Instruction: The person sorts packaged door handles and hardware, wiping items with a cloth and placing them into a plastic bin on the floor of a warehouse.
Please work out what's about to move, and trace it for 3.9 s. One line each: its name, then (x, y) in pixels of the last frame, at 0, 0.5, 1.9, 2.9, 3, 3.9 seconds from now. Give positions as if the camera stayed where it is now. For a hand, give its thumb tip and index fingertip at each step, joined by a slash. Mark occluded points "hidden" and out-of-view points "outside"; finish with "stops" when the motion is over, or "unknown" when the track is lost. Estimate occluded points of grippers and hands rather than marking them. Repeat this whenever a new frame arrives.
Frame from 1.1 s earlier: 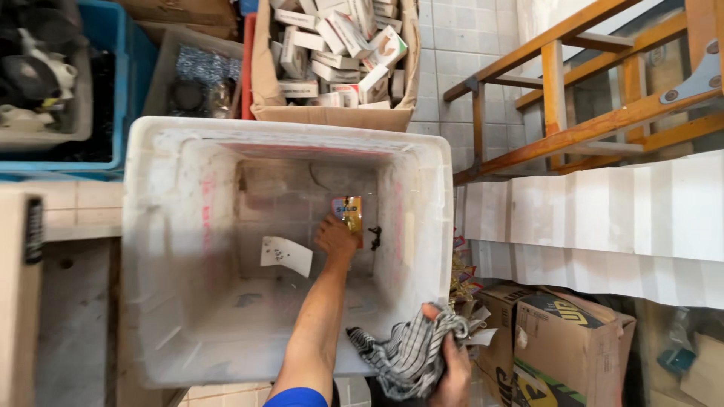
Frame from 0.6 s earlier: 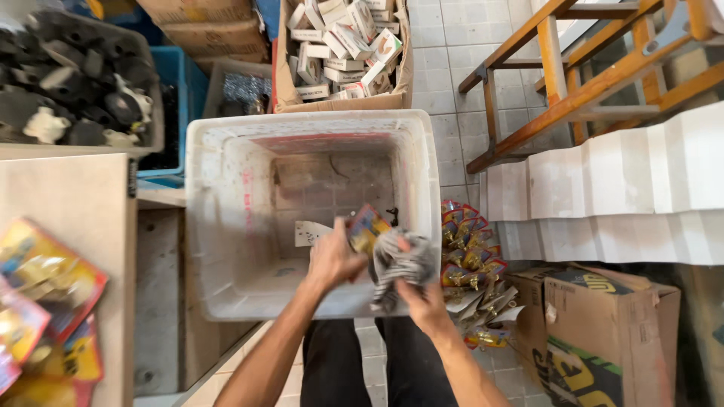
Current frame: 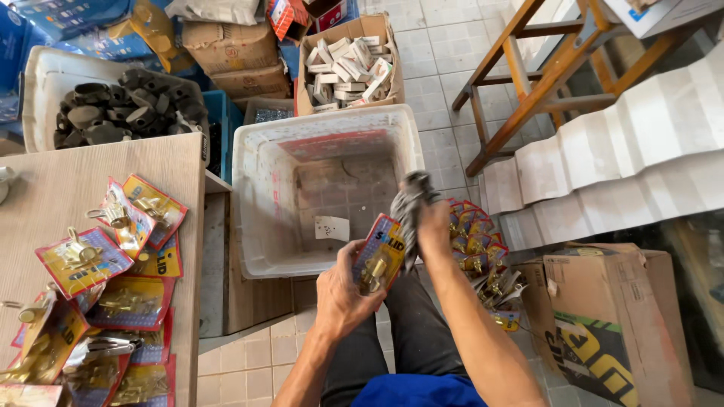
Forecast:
grey striped cloth: (413, 206) (418, 211) (384, 304) (287, 317) (274, 310) (352, 293)
brass handle in yellow blister pack: (380, 256) (369, 257) (268, 251) (273, 393) outside hidden
left hand: (386, 290)/(363, 249) (371, 286)/(342, 248) (219, 276)/(286, 223) (270, 377)/(277, 405) (221, 401)/outside (334, 332)/(316, 308)
right hand: (405, 195)/(404, 200) (414, 200)/(413, 205) (386, 323)/(387, 328) (286, 324)/(282, 322) (266, 317)/(263, 311) (368, 277)/(351, 268)

